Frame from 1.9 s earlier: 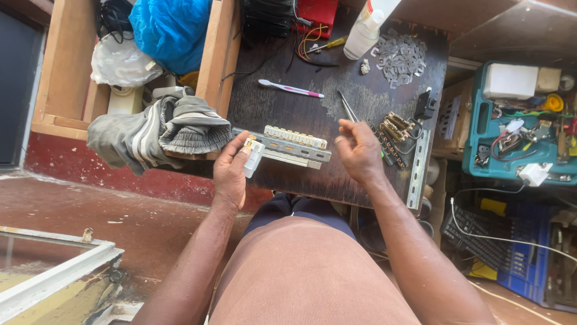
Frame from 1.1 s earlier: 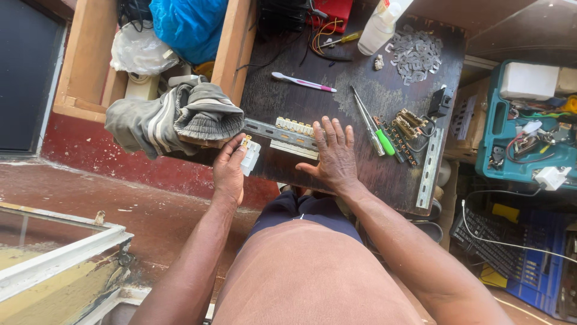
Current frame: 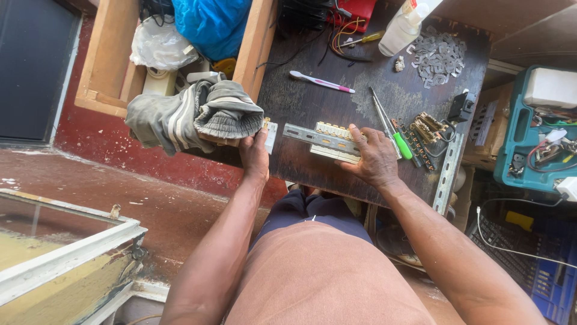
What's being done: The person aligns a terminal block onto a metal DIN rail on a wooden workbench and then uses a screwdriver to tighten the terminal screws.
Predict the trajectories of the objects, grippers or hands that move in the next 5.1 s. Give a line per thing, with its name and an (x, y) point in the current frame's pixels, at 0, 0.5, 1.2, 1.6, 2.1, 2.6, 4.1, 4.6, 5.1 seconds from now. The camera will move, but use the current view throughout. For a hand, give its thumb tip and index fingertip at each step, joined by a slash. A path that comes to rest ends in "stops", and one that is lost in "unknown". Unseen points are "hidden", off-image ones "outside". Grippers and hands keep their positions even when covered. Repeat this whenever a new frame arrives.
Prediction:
white circuit breaker module: (270, 136) (280, 120) (280, 118) (279, 123) (280, 126) (275, 142) (268, 170) (270, 169) (274, 169)
metal DIN rail with row of white breakers: (343, 144) (342, 141) (342, 139) (341, 141) (341, 143) (339, 151) (335, 165) stops
left hand: (264, 130)/(264, 121) (274, 112)/(274, 99) (274, 116)/(275, 102) (273, 120)/(274, 108) (274, 123)/(274, 111) (269, 138)/(267, 126) (263, 169)/(257, 155) (265, 169)/(259, 156) (265, 170)/(263, 154)
right hand: (338, 165)/(351, 126) (340, 163)/(352, 123) (338, 161)/(351, 120) (338, 162)/(351, 122) (338, 163)/(352, 125) (339, 172)/(347, 133) (335, 184)/(337, 145) stops

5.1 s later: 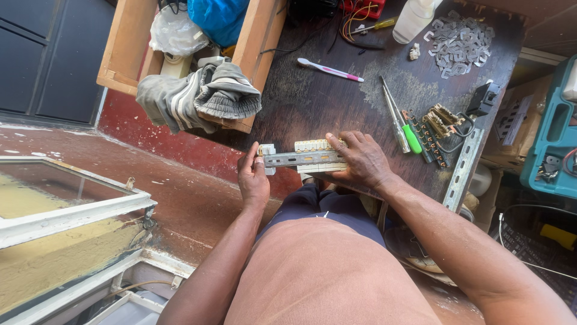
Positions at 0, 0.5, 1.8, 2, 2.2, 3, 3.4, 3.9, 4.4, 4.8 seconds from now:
white circuit breaker module: (268, 158) (267, 159) (267, 150) (272, 151) (274, 149) (297, 131) (298, 126) (303, 117) (306, 116) (310, 118)
metal DIN rail with row of white breakers: (325, 156) (325, 157) (324, 150) (324, 149) (326, 148) (325, 136) (328, 132) (335, 126) (337, 124) (340, 126)
left hand: (259, 158)/(258, 143) (260, 156)/(258, 140) (265, 151)/(259, 145) (267, 149)/(265, 146) (268, 148)/(268, 145) (291, 133)/(290, 116) (303, 138)/(286, 106) (309, 132)/(300, 111) (314, 134)/(304, 113) (316, 135)/(304, 116)
right hand: (326, 175)/(329, 135) (326, 175)/(329, 135) (326, 171)/(329, 130) (326, 170)/(329, 130) (328, 169)/(331, 128) (331, 163)/(341, 116) (342, 156)/(383, 108) (349, 146)/(384, 119) (355, 140)/(375, 128) (358, 141)/(376, 130)

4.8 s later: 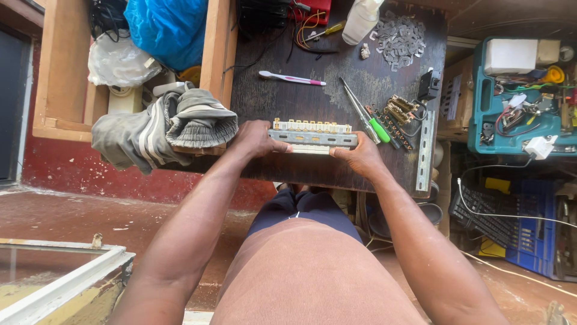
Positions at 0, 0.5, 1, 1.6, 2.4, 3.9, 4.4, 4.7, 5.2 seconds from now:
left hand: (291, 152)/(273, 133) (291, 152)/(264, 125) (292, 150)/(268, 108) (290, 156)/(272, 127) (284, 153)/(270, 126) (268, 159)/(260, 129) (251, 157)/(260, 135) (253, 147)/(260, 126) (308, 135)/(323, 125)
right hand: (332, 151)/(345, 136) (340, 148)/(344, 133) (352, 126)/(345, 135) (345, 124)/(338, 138) (336, 144)/(341, 128) (361, 128)/(342, 135) (361, 129)/(342, 136) (366, 133)/(353, 135) (390, 138)/(391, 139)

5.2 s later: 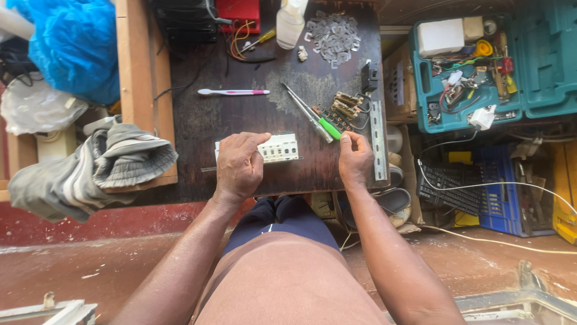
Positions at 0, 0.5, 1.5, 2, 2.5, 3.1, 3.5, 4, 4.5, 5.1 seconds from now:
white circuit breaker module: (218, 151) (218, 151) (218, 151) (218, 151) (206, 168) (206, 160) (215, 141) (213, 136) (213, 137) (226, 128)
metal DIN rail with row of white breakers: (262, 150) (262, 150) (262, 150) (262, 150) (241, 164) stops
left hand: (255, 150)/(268, 138) (254, 139)/(265, 128) (288, 190)/(299, 183) (205, 192)/(196, 190) (224, 186)/(193, 164) (218, 175)/(198, 164) (211, 161)/(200, 133) (205, 166)/(200, 159) (217, 152)/(204, 150) (226, 141)/(224, 132)
right hand: (345, 135)/(346, 134) (357, 135)/(359, 132) (353, 132)/(353, 130) (298, 179)/(296, 139) (284, 185)/(275, 135) (279, 187)/(276, 140) (273, 210)/(280, 158) (265, 146)/(262, 132) (254, 163)/(232, 124) (255, 165)/(248, 126)

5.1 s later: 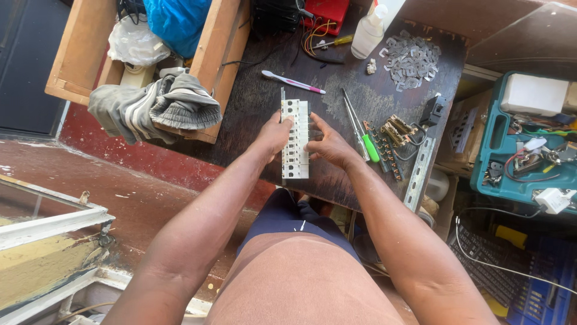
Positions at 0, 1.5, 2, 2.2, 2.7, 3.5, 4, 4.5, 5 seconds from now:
white circuit breaker module: (294, 107) (346, 119) (342, 116) (344, 118) (348, 139) stops
metal DIN rail with row of white breakers: (295, 139) (316, 132) stops
dark comb busbar with copper teeth: (390, 159) (390, 159) (390, 159) (390, 159) (390, 159) (390, 159) (390, 159) (390, 159) (401, 145)
left hand: (291, 117)/(291, 110) (275, 122)/(276, 97) (272, 151)/(267, 132) (274, 144)/(270, 126) (274, 121)/(283, 103) (276, 125)/(278, 119) (275, 127)/(277, 119) (280, 123)/(283, 117) (309, 146)/(314, 144)
right hand: (307, 148)/(313, 112) (362, 129)/(360, 130) (351, 109)/(341, 96) (353, 114)/(346, 102) (357, 141)/(362, 124) (357, 139)/(354, 130) (362, 140)/(359, 133) (379, 151)/(380, 147) (397, 161)/(404, 155)

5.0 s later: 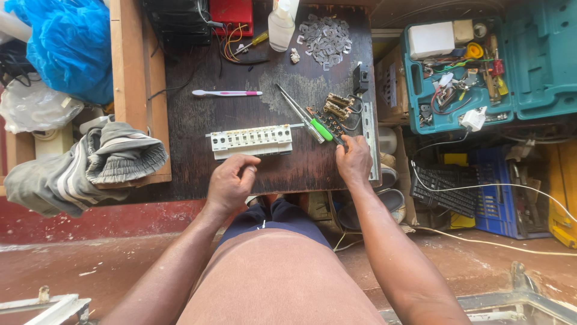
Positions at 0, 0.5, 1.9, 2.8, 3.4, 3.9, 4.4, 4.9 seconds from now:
dark comb busbar with copper teeth: (336, 132) (337, 129) (237, 160) (224, 143) (236, 133) stops
left hand: (251, 167)/(256, 163) (266, 184)/(270, 177) (231, 182)/(230, 167) (195, 141)/(199, 137) (210, 134)/(212, 127) stops
right hand: (339, 146)/(343, 138) (340, 139)/(342, 134) (255, 171)/(254, 154) (246, 140)/(249, 134) (259, 125)/(257, 125) (264, 125)/(262, 124) stops

